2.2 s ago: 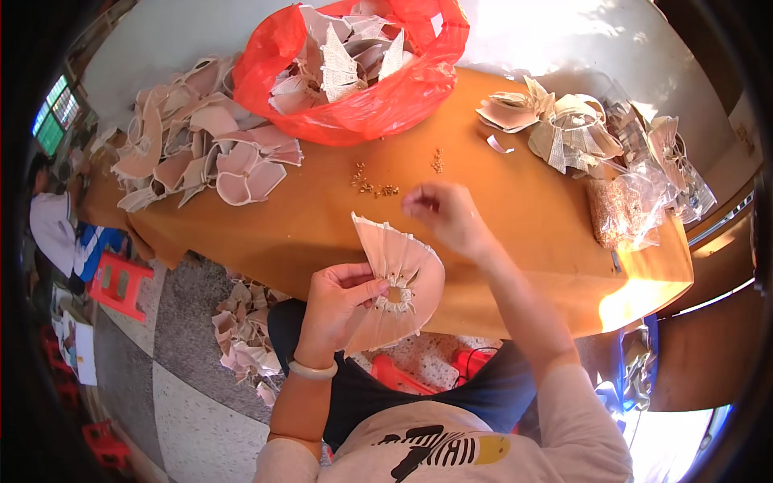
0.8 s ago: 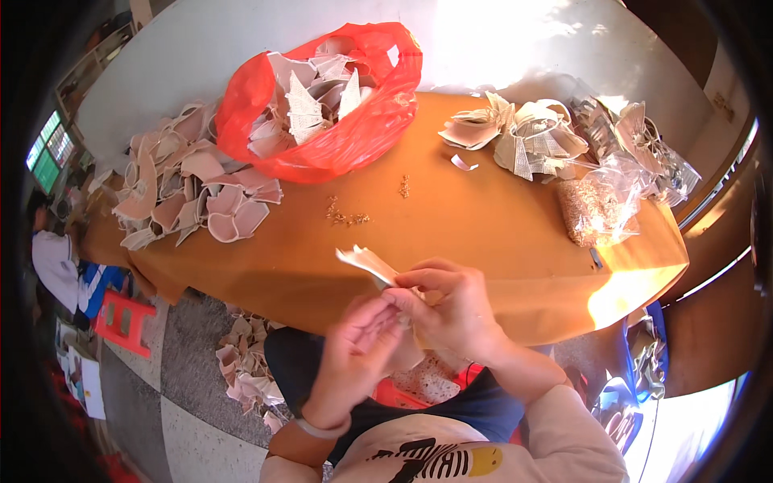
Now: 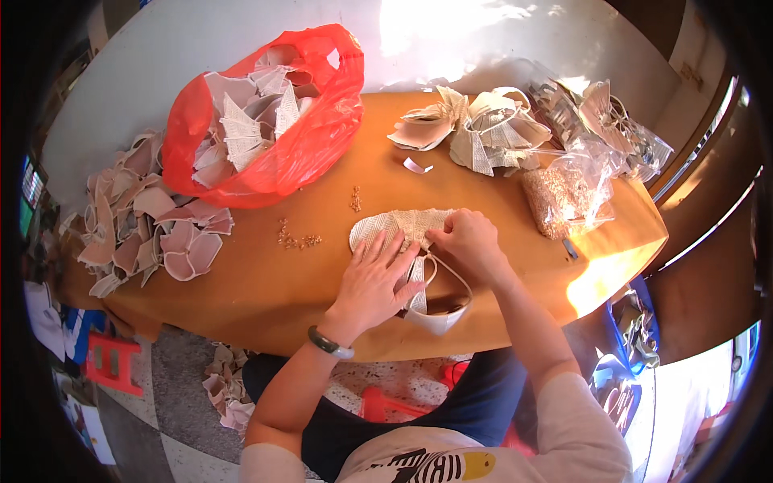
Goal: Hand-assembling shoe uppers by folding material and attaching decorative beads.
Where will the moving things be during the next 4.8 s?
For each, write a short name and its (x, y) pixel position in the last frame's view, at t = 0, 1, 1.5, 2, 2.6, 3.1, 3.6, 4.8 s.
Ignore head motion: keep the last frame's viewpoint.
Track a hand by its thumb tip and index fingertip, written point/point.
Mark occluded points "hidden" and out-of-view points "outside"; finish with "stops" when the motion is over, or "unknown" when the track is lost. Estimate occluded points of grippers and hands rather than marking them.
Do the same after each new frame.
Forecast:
cream woven pleated shoe upper: (408, 242) (393, 242) (386, 240) (385, 240) (390, 243) (393, 248) (388, 249) (395, 247)
left hand: (424, 283)/(415, 244) (383, 284)/(399, 252) (387, 287)/(406, 255) (392, 290)/(411, 259) (440, 291)/(414, 254) (417, 324)/(415, 269) (416, 321)/(416, 270) (429, 326)/(420, 269)
right hand: (437, 231)/(448, 234) (387, 203)/(387, 199) (421, 252)/(421, 248) (417, 253)/(416, 247) (393, 214)/(394, 209) (378, 199)/(375, 197) (424, 258)/(420, 256) (363, 186)/(359, 182)

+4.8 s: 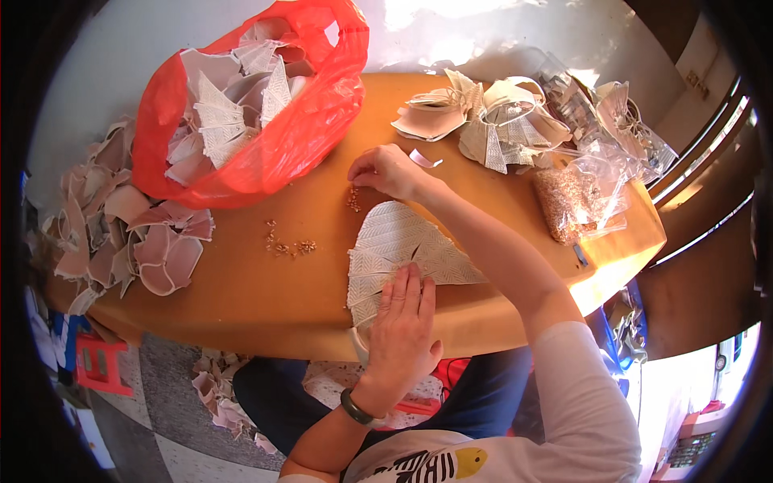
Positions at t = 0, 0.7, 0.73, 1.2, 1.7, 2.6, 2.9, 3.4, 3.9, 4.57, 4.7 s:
right hand: (360, 181)/(355, 177) (425, 255)/(419, 251) (426, 256)/(420, 252) (422, 258)/(418, 249) (398, 215)/(395, 211) (416, 239)/(410, 235) (417, 249)/(410, 247) (411, 248)/(410, 236) (368, 197)/(364, 193) (404, 253)/(400, 248) (405, 255)/(402, 251)

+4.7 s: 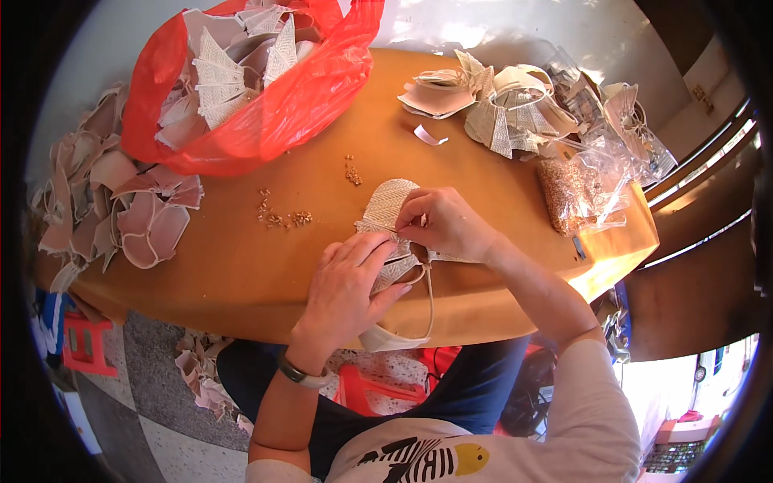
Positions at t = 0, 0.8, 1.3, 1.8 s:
right hand: (406, 233)/(403, 228) (403, 239)/(403, 237) (414, 253)/(405, 247) (374, 185)/(369, 182)

